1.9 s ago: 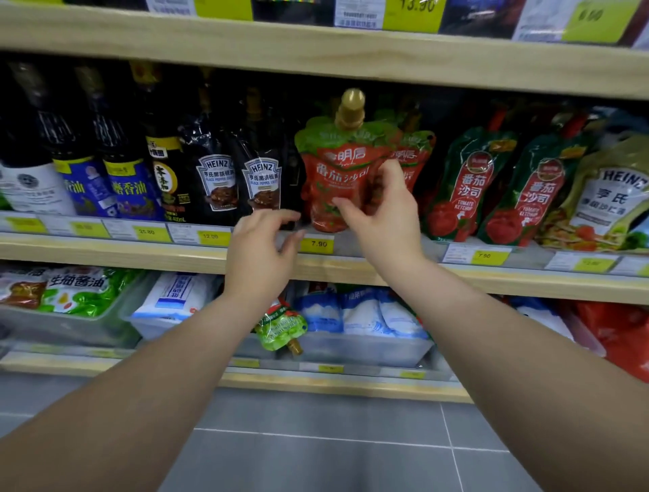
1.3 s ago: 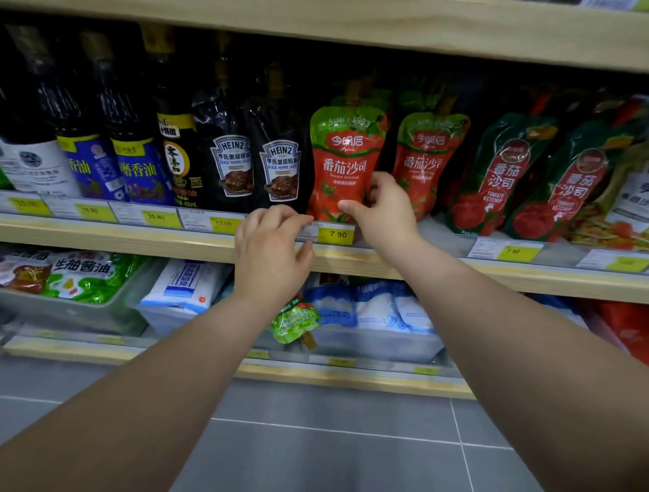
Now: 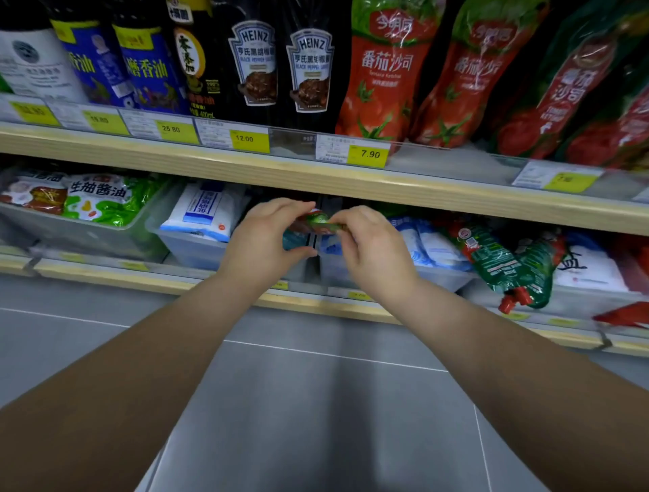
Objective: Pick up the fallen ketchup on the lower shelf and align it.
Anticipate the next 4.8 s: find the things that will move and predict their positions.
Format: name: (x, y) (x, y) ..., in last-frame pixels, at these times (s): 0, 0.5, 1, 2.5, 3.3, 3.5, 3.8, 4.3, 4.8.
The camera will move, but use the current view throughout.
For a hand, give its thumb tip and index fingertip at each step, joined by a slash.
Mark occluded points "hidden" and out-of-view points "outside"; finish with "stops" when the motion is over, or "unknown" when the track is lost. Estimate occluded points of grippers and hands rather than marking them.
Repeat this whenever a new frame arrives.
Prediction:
red ketchup pouch with light green top: (316, 222) (358, 203) (455, 113) (463, 81) (437, 87) stops
dark green ketchup pouch with red cap: (485, 254) (485, 254) (485, 254) (485, 254) (485, 254) (485, 254) (516, 247) (555, 248) (572, 163)
left hand: (313, 251)/(310, 205) (362, 197)/(354, 168) (447, 106)/(430, 83) (392, 177)/(381, 137) (464, 280)/(465, 259) (463, 282)/(465, 258) (497, 290)/(503, 236) (580, 261)/(562, 216) (591, 167)/(586, 134)
right hand: (343, 233)/(333, 219) (369, 139)/(402, 65) (406, 193)/(498, 97) (441, 129)/(486, 88) (487, 290)/(505, 244) (483, 292)/(485, 255) (532, 272)/(522, 257) (598, 178)/(583, 172) outside

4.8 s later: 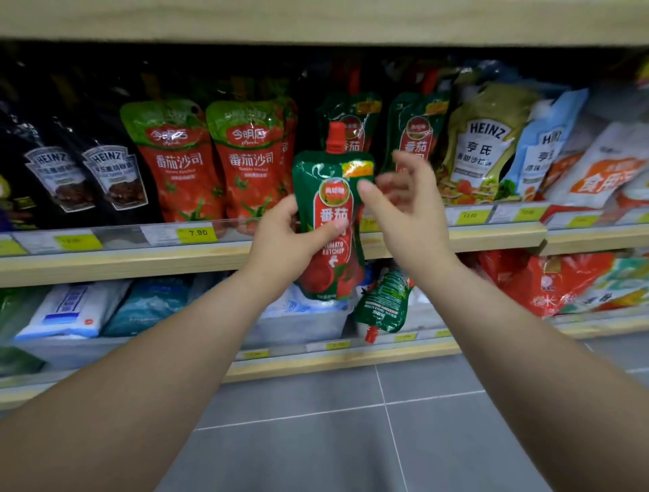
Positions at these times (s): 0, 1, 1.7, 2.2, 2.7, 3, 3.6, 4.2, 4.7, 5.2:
dark green ketchup pouch with red cap: (332, 221) (333, 156) (315, 163) stops
dark green ketchup pouch with red cap: (385, 298) (385, 298) (385, 298) (385, 298) (404, 297) (409, 287) (407, 238) (422, 165) (397, 154) (385, 157)
left hand: (345, 222)/(332, 199) (292, 241)/(285, 216) (300, 251)/(293, 225) (349, 317)/(349, 295) (385, 331)/(371, 286) (397, 313)/(378, 269) (408, 263)/(394, 241) (376, 222)/(363, 188) (356, 239)/(343, 210) (354, 238)/(344, 210)
right hand: (360, 184)/(389, 154) (313, 191)/(345, 156) (336, 213)/(357, 182) (390, 340)/(378, 296) (406, 302)/(398, 292) (424, 263)/(418, 261) (407, 260)/(441, 207) (385, 203)/(434, 158) (369, 190)/(409, 153) (369, 198)/(399, 163)

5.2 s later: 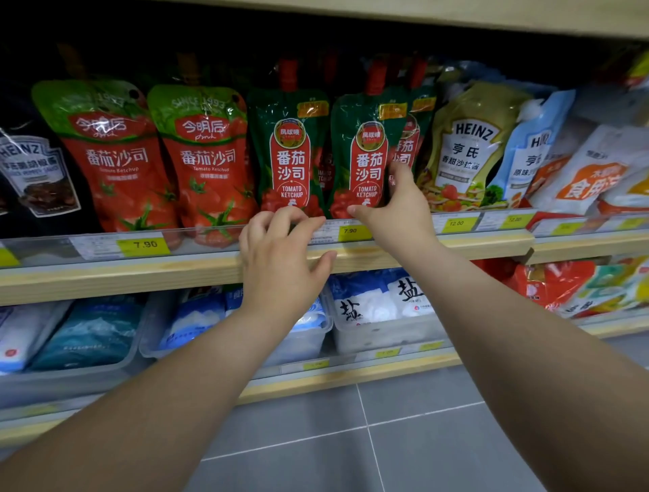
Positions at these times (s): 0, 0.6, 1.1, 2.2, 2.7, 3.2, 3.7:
red ketchup pouch with light green top: (115, 160) (115, 160) (115, 160) (115, 160) (141, 159) (149, 160) (163, 162)
red ketchup pouch with light green top: (208, 160) (208, 160) (208, 160) (208, 160) (227, 160) (258, 162) (251, 160)
dark green ketchup pouch with red cap: (290, 157) (288, 156) (311, 158) (345, 159) stops
dark green ketchup pouch with red cap: (366, 157) (372, 157) (404, 156) (422, 159) stops
left hand: (332, 249)/(320, 217) (323, 197)/(271, 143) (333, 192)/(296, 131) (231, 209)/(198, 167) (157, 205)/(68, 151) (162, 198)/(81, 145) (174, 211)/(110, 155)
right hand: (348, 204)/(381, 165) (347, 194)/(394, 129) (382, 195)/(428, 125) (265, 214)/(282, 154) (198, 205)/(217, 125) (242, 205)/(260, 120) (231, 211)/(255, 137)

